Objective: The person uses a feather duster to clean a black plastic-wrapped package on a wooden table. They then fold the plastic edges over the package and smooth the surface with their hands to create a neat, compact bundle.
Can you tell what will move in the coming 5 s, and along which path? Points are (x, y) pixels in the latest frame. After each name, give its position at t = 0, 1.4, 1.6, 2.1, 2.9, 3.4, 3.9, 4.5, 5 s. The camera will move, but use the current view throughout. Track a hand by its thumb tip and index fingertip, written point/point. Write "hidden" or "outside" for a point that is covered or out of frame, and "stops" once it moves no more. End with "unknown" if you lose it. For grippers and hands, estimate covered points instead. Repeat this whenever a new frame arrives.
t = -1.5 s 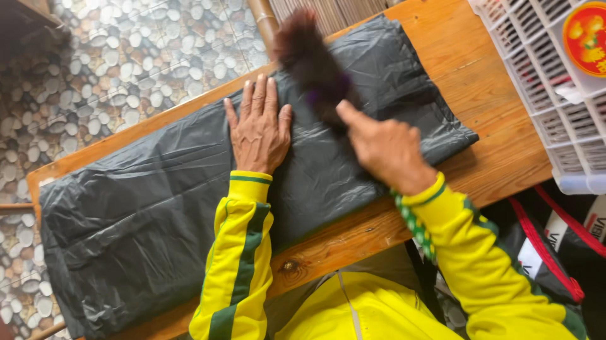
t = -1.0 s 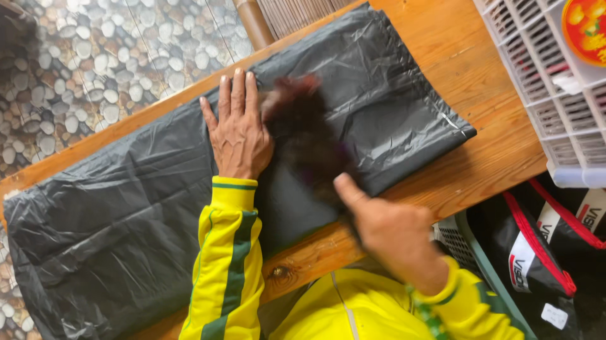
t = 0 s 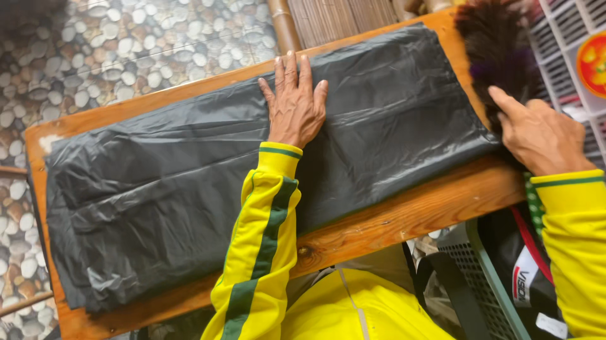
folded black plastic sheet: (270, 165) (270, 165) (270, 165) (270, 165) (287, 163) (290, 171) (290, 188) (240, 134) (279, 194)
left hand: (322, 84)/(303, 54) (261, 100)/(246, 71) (262, 98)/(248, 70) (264, 98)/(248, 70) (251, 116)/(221, 89) (205, 150)/(190, 109) (177, 165)/(179, 153) (76, 229)/(95, 222) (168, 301)/(186, 272)
right hand: (499, 114)/(493, 88) (350, 84)/(381, 42) (300, 195)/(309, 130) (428, 123)/(454, 92) (310, 102)/(317, 60) (332, 109)/(347, 82) (354, 107)/(354, 87) (424, 112)/(401, 111) (423, 205)/(383, 192)

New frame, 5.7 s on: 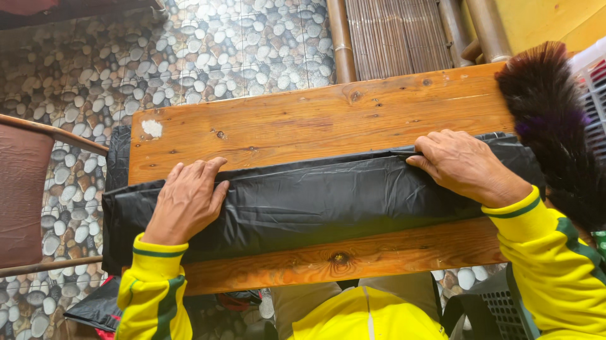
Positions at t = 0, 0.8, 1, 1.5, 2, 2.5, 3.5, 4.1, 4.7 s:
dark feather duster: (557, 146) (557, 146) (557, 146) (557, 146) (557, 146) (557, 146) (557, 146) (557, 146) (572, 153)
folded black plastic sheet: (327, 200) (323, 182) (322, 179) (324, 179) (320, 177) (322, 168) stops
left hand: (223, 186)/(220, 168) (221, 158)/(216, 159) (230, 150)/(226, 150) (323, 149)/(316, 143) (315, 144)/(314, 140) (401, 150)/(395, 124) (458, 160)/(463, 128) (507, 171)/(506, 127) (494, 161)/(494, 125)
right hand: (410, 161)/(430, 157) (403, 127)/(422, 129) (403, 123)/(423, 123) (424, 106)/(438, 107) (359, 166)/(369, 129) (393, 146)/(403, 116) (477, 123)/(489, 97) (509, 110)/(518, 89) (590, 204)/(602, 178)

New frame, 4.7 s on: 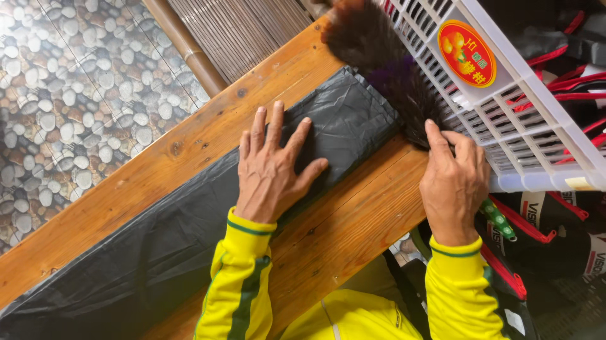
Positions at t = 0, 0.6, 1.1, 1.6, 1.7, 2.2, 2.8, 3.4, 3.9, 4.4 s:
dark feather duster: (407, 96) (301, 135) (329, 132) (334, 120) (342, 116) (278, 161) (234, 205) (252, 173) (346, 119) (194, 192)
left hand: (327, 161)/(309, 121) (284, 149)/(278, 139) (284, 138)/(280, 130) (281, 141)/(278, 126) (271, 154)/(265, 132) (163, 198)/(158, 192) (160, 200)/(156, 198) (184, 188)/(176, 192) (184, 183)/(180, 183) (163, 189)/(163, 189)
right hand: (434, 152)/(430, 125) (342, 177)/(319, 154) (369, 168)/(350, 146) (371, 167)/(350, 143) (377, 161)/(361, 136) (310, 218)/(288, 188) (271, 249)/(246, 222) (288, 224)/(251, 199) (349, 179)/(334, 150) (226, 260)/(200, 217)

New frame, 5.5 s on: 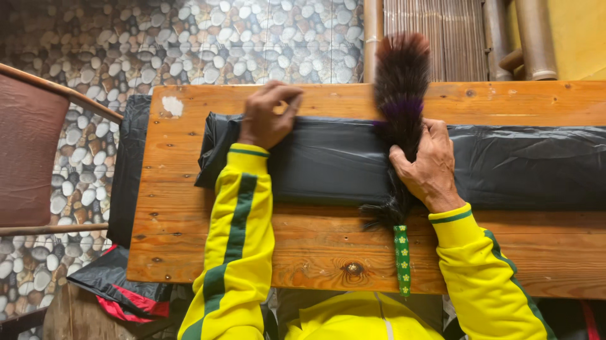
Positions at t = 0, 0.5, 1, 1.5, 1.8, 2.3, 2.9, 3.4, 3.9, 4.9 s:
dark feather duster: (401, 142) (391, 146) (364, 164) (194, 158) (362, 168) (219, 170) (405, 184) (292, 177) (229, 176) (194, 167)
left hand: (302, 101)/(307, 95) (408, 231)/(378, 192) (337, 234)/(333, 198) (217, 223)/(207, 201) (327, 257)/(326, 216) (216, 236)/(216, 250) (361, 272)/(373, 251) (272, 249)/(279, 251) (245, 244)/(255, 246) (240, 241)/(261, 246)
right hand: (393, 151)/(409, 127) (388, 134)/(403, 126) (409, 124)/(399, 120) (389, 130)/(394, 118) (392, 127)/(395, 121) (390, 132)/(396, 118) (418, 133)/(418, 136) (390, 134)/(395, 119) (292, 153)/(291, 122) (298, 135)/(290, 116)

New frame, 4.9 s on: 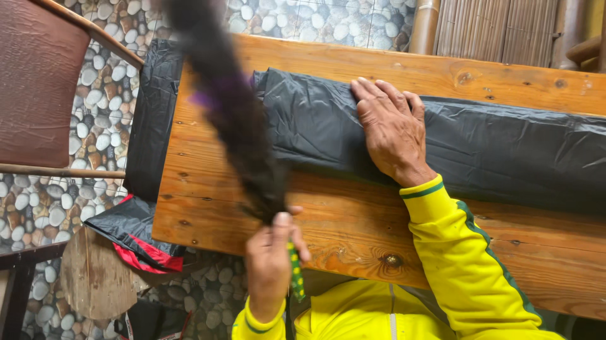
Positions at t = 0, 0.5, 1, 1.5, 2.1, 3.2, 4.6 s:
dark feather duster: (241, 127) (420, 105) (396, 122) (398, 120) (490, 131) outside (448, 168)
folded black plastic sheet: (483, 151) (483, 151) (483, 151) (483, 151) (456, 153) (437, 188) (405, 165)
left hand: (285, 217)/(304, 225) (445, 141)/(445, 99) (347, 103)/(324, 65) (282, 84)/(259, 51) (401, 106)/(388, 74) (352, 179)/(343, 194) (435, 217)/(433, 145)
right hand: (364, 107)/(355, 82) (413, 97)/(426, 69) (407, 110)/(413, 69) (406, 109)/(413, 67) (504, 115)/(513, 75) outside (439, 237)/(435, 192)

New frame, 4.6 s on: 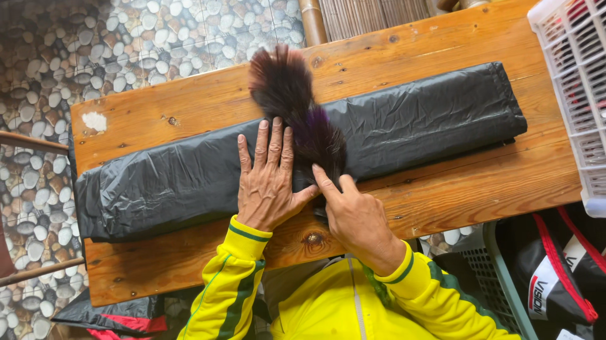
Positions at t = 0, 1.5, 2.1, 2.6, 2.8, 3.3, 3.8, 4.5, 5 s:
dark feather duster: (317, 142) (446, 64) (544, 82) stops
left hand: (324, 186)/(290, 128) (339, 191)/(342, 152) (438, 188)/(417, 109) (450, 180)/(424, 107) (449, 175)/(425, 107) (448, 174)/(424, 107) (351, 128)/(330, 93) (386, 133)/(369, 95) (360, 135)/(345, 97)
right hand: (332, 202)/(312, 165) (445, 113)/(461, 77) (464, 96)/(497, 61) (430, 113)/(453, 73) (459, 98)/(498, 63) (424, 106)/(457, 69) (422, 107)/(456, 70) (449, 100)/(481, 65) (344, 120)/(357, 90)

